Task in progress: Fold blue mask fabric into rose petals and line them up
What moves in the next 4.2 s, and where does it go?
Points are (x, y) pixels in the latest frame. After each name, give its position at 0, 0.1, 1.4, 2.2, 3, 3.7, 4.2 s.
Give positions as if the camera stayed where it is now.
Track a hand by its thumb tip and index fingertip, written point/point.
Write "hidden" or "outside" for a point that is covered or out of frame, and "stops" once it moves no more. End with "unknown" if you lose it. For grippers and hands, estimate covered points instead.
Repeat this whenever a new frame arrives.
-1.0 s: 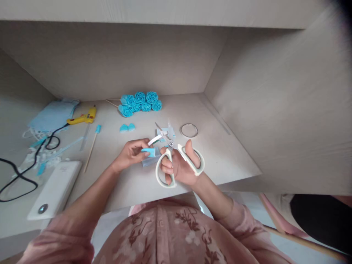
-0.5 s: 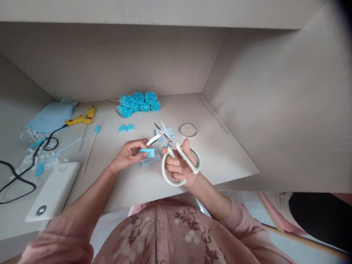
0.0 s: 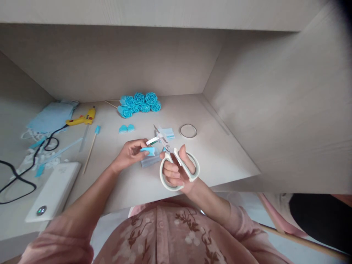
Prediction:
white-handled scissors: (173, 157) (173, 157) (195, 155) (193, 158) stops
thin white tape roll: (153, 140) (153, 140) (156, 137) (165, 155) (203, 126) stops
folded blue fabric petal: (148, 151) (148, 151) (146, 146) (150, 161) (149, 148) stops
left hand: (151, 152)/(146, 154) (151, 152)/(145, 154) (147, 146)/(143, 147) (151, 162)/(149, 162) (151, 149)/(148, 150) stops
right hand: (180, 143)/(164, 158) (180, 143)/(164, 160) (197, 153)/(199, 162) (174, 154)/(165, 152) (197, 132)/(193, 132) (191, 139)/(188, 140) (192, 138)/(189, 139)

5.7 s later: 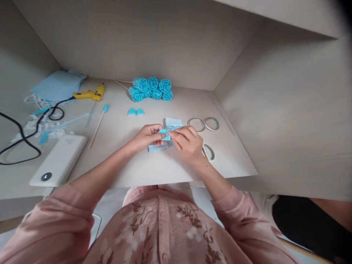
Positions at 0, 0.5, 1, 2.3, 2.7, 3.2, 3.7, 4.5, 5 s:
folded blue fabric petal: (164, 134) (164, 134) (164, 133) (163, 128) (164, 125) (165, 128) (167, 130) (171, 134) (170, 136)
left hand: (168, 137)/(163, 138) (169, 135)/(165, 136) (168, 136)/(163, 137) (166, 130)/(162, 131) (166, 128)/(162, 132) (167, 131)/(164, 135) (168, 133)/(164, 138) (172, 136)/(167, 142) (171, 135)/(167, 142)
right hand: (174, 135)/(166, 134) (172, 136)/(165, 136) (172, 132)/(164, 122) (181, 127)/(178, 118) (200, 135)/(197, 133) (199, 132)/(196, 131) (201, 130)/(197, 130) (179, 137)/(174, 136) (176, 137)/(172, 136)

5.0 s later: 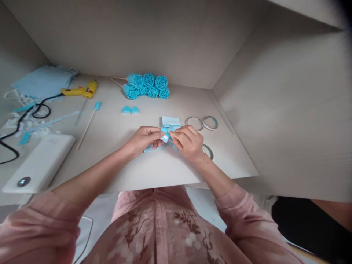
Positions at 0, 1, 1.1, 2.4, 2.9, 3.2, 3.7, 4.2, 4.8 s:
folded blue fabric petal: (166, 135) (162, 129) (161, 128) (165, 131) (166, 130) (164, 125) (150, 109) (114, 110) (118, 111)
left hand: (167, 134)/(163, 142) (167, 136)/(159, 136) (166, 134)/(158, 136) (163, 133)/(158, 136) (164, 130)/(159, 133) (163, 128)/(159, 132) (145, 113)/(142, 116) (113, 114)/(112, 116) (117, 112)/(120, 111)
right hand: (173, 136)/(168, 136) (164, 130)/(162, 113) (164, 129)/(162, 113) (167, 125)/(162, 117) (173, 120)/(166, 113) (165, 128)/(164, 113) (175, 118)/(173, 107) (178, 117)/(174, 109) (177, 118)/(172, 114)

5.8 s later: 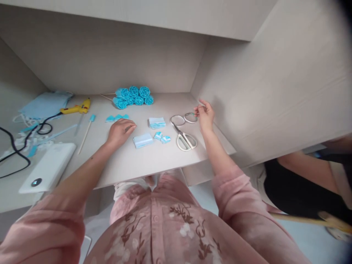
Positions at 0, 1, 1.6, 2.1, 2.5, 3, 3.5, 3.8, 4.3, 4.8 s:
left hand: (135, 125)/(136, 128) (135, 125)/(136, 129) (140, 125)/(142, 129) (139, 126)/(142, 130) (136, 125)/(139, 129) (137, 126)/(138, 130) (138, 124)/(138, 132) (136, 124)/(138, 131) (135, 121)/(137, 128) (136, 119)/(139, 116)
right hand: (198, 104)/(198, 99) (200, 131)/(200, 126) (205, 129)/(203, 127) (203, 128)/(200, 129) (199, 128)/(197, 129) (199, 129)/(193, 133) (198, 132)/(193, 137) (199, 132)/(194, 137) (182, 135)/(178, 138) (145, 138)/(146, 141)

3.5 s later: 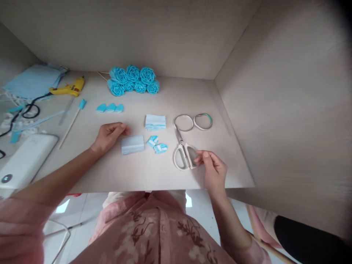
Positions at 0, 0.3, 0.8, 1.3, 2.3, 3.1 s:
blue mask fabric square: (133, 144) (133, 144) (133, 144) (129, 144) (140, 124) (156, 123)
left hand: (126, 125)/(128, 132) (125, 124)/(128, 131) (122, 120)/(127, 127) (129, 114)/(134, 111) (135, 127)/(134, 127) (129, 117)/(128, 119)
right hand: (205, 152)/(197, 154) (206, 151)/(198, 154) (178, 154)/(173, 155) (134, 142)/(137, 145) (149, 122)/(149, 129) (157, 122)/(162, 130)

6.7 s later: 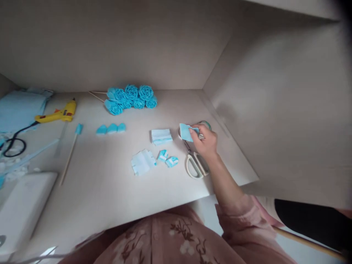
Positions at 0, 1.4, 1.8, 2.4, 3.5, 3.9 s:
blue mask fabric square: (188, 132) (185, 132) (209, 117) (209, 115) (191, 130) (181, 138)
right hand: (190, 130)/(188, 129) (188, 130)/(187, 130) (214, 113)/(210, 114) (214, 113)/(211, 114) unknown

